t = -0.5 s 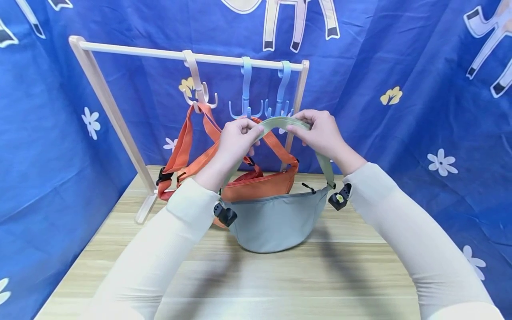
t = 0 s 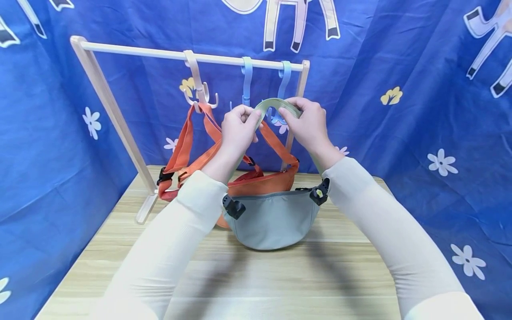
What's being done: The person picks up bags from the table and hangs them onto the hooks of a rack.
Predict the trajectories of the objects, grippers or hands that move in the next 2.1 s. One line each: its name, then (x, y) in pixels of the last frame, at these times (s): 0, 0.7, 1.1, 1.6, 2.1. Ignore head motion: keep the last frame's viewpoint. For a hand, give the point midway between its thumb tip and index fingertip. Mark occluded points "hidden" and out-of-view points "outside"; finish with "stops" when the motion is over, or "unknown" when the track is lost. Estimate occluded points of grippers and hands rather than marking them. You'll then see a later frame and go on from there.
left hand: (247, 113) (245, 120) (241, 125) (227, 130) (205, 133)
right hand: (267, 105) (263, 115) (267, 121) (285, 128) (308, 135)

